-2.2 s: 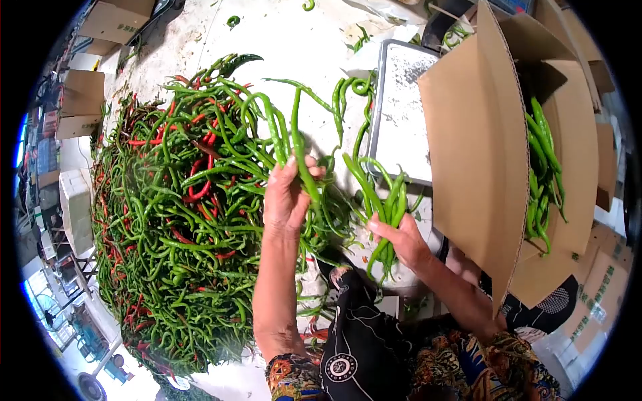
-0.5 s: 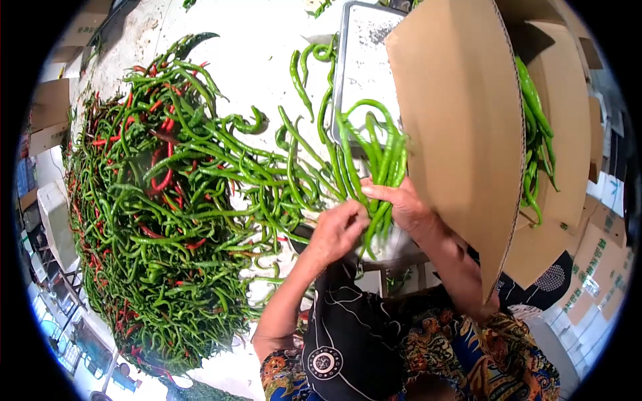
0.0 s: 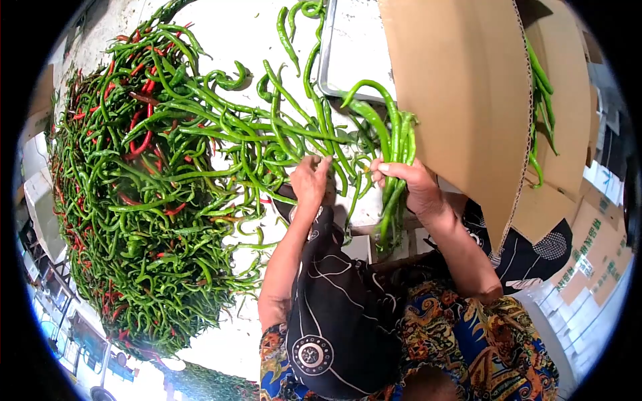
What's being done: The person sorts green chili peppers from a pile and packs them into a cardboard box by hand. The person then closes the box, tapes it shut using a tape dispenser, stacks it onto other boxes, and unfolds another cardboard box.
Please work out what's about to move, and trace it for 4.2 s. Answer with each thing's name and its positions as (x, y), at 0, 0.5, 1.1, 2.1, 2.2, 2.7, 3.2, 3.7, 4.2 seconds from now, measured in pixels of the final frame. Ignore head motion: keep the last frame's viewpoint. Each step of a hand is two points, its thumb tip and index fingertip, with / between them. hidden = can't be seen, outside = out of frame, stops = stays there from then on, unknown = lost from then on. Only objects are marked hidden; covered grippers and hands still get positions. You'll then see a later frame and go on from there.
large bunch of green chilies: (391, 152) (390, 151) (338, 123) (391, 166) (399, 162) (397, 160) (387, 180) (443, 209) (458, 203)
small handful of green chilies: hidden (315, 161) (273, 80) (303, 59) (286, 80) (217, 233) hidden hidden hidden
left hand: (328, 160)/(317, 163) (316, 158)/(317, 158) (285, 93)/(270, 92) (308, 73)/(304, 74) (299, 85)/(299, 88) (237, 242)/(240, 231) (264, 337)/(268, 338) outside (416, 359)/(416, 343)
right hand: (385, 166)/(378, 162) (382, 166)/(380, 161) (343, 129)/(348, 113) (380, 195)/(380, 183) (382, 194)/(385, 183) (389, 205)/(385, 192) (388, 244)/(377, 214) (488, 273)/(449, 283) (506, 279)/(462, 277)

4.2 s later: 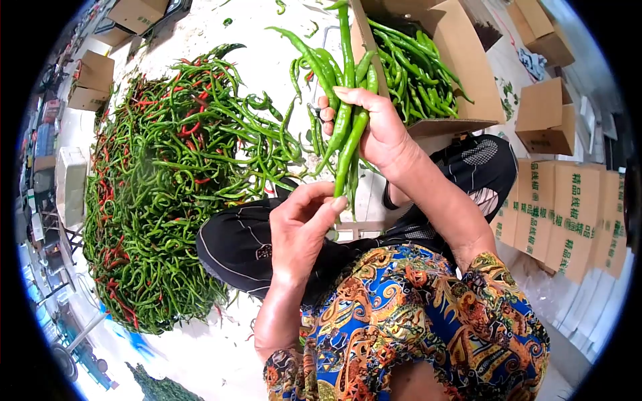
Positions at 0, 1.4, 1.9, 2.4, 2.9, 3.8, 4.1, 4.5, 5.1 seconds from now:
open cardboard box of green chilies: (423, 67) (423, 67) (423, 67) (423, 67) (422, 65) (449, 57) (486, 22) stops
large bunch of green chilies: (347, 102) (316, 128) (307, 157) (358, 152) (353, 22) (415, 67) (415, 67) hidden hidden
single green chili: hidden hidden hidden hidden hidden hidden (459, 48) (457, 47) (418, 12)
left hand: (336, 201)/(337, 190) (276, 222)/(242, 180) (311, 132)/(306, 118) (392, 167)/(376, 143) outside (368, 59)/(352, 44) (365, 41)/(358, 8) (426, 67)/(437, 40) (431, 42)/(432, 33)
right hand: (342, 87)/(325, 96) (359, 134)/(315, 112) (396, 114)/(368, 111) (390, 120)/(357, 121) (439, 140)/(433, 127) (448, 67)/(446, 65) (463, 37)/(460, 38) (472, 50)/(479, 39) (469, 51)/(473, 27)

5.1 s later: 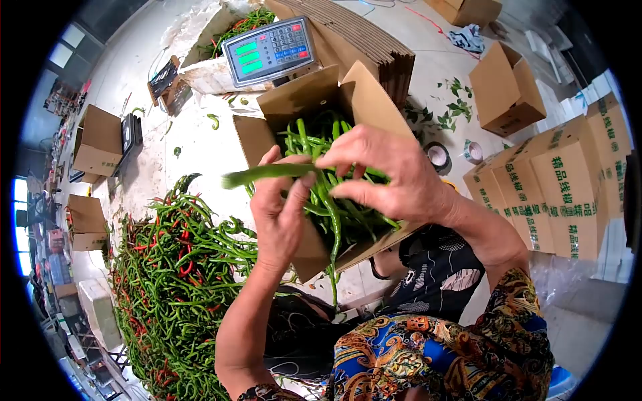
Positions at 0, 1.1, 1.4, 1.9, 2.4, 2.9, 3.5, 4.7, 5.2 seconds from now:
open cardboard box of green chilies: (326, 165) (326, 165) (326, 165) (311, 151) (305, 172) (328, 179) (335, 183) stops
left hand: (311, 180)/(309, 165) (348, 224)/(348, 190) (321, 184)/(309, 144) (276, 191)/(260, 173) (245, 201)/(251, 195) (272, 196)/(275, 193) (296, 267)/(289, 248) (281, 307)/(279, 303) (289, 302)/(288, 303)
right hand: (341, 190)/(326, 165) (372, 130)/(360, 114) (370, 161)/(359, 154) (389, 126)/(392, 98) (381, 156)/(388, 157) (391, 132)/(392, 126) (342, 284)/(337, 275) (336, 263)/(339, 263) (319, 285)/(317, 281)

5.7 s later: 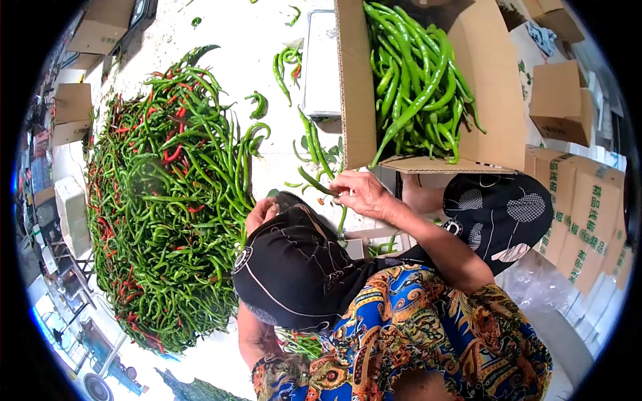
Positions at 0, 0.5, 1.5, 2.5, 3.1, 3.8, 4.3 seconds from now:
open cardboard box of green chilies: (424, 85) (424, 85) (412, 74) (410, 90) stops
short dark green chili: (317, 183) (342, 184) hidden hidden hidden hidden hidden
few curved green chilies: hidden hidden hidden (408, 53) (449, 27) (501, 26) outside
left hand: (277, 206)/(277, 203) (278, 155)/(282, 142) (355, 49)/(349, 60) (412, 112)/(399, 35) (457, 82)/outside (531, 94)/(492, 14) outside
right hand: (338, 199)/(335, 190) (363, 223)/(364, 209) (503, 112)/(494, 107) (508, 99)/(512, 75) (509, 105)/(515, 77) (524, 102)/(530, 76) (501, 114)/(503, 93)

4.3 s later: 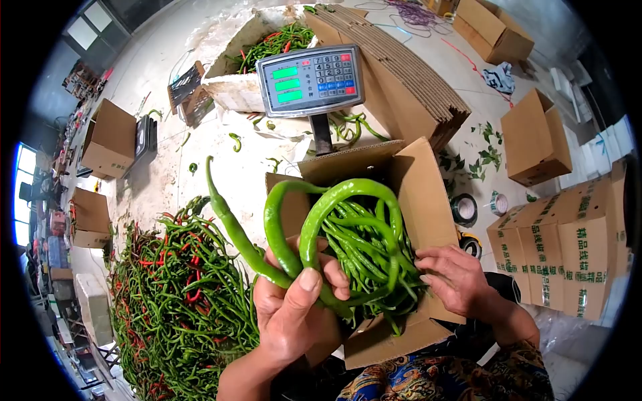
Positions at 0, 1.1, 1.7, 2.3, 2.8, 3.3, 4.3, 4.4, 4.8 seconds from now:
few curved green chilies: (296, 251) (249, 273) (199, 261) hidden hidden hidden hidden hidden hidden
left hand: (309, 276)/(317, 242) (250, 293)/(271, 265) (205, 262)/(209, 254) (280, 318)/(269, 313) (322, 285)/(328, 265) (354, 252)/(349, 222) (347, 282)/(352, 272) (361, 308)/(372, 294) (372, 312)/(382, 301)
right hand: (428, 279)/(425, 265) (424, 278)/(419, 264) (422, 274)/(416, 263) (414, 270)/(411, 254) (407, 275)/(401, 249) (402, 323)/(394, 319) (405, 300)/(394, 293) (408, 284)/(410, 280) (420, 266)/(426, 255)

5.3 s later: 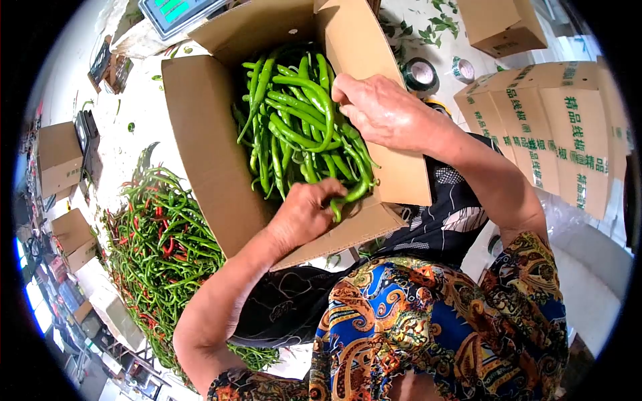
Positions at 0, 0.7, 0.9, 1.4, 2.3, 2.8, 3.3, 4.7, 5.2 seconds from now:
bundle of green chilies: hidden (288, 110) (288, 113) (287, 125) (273, 117) (293, 124) (290, 137) hidden hidden
long hooked green chili: hidden hidden hidden hidden hidden hidden (307, 127) (209, 137) (248, 144)
left hand: (333, 207)/(343, 192) (255, 111)/(246, 87) (271, 90)/(253, 84) (277, 152)/(241, 130) (261, 126)/(215, 90) (272, 134)/(257, 114) (271, 141)/(271, 109) (214, 122)/(222, 127) (241, 133)/(232, 120)
right hand: (347, 107)/(349, 94) (338, 135)/(340, 120) (316, 111)/(335, 103) (323, 127)/(326, 109) (290, 110)/(294, 108) (310, 132)/(321, 129) (316, 90)/(300, 82) (263, 149)/(266, 142) (268, 134)/(269, 123)

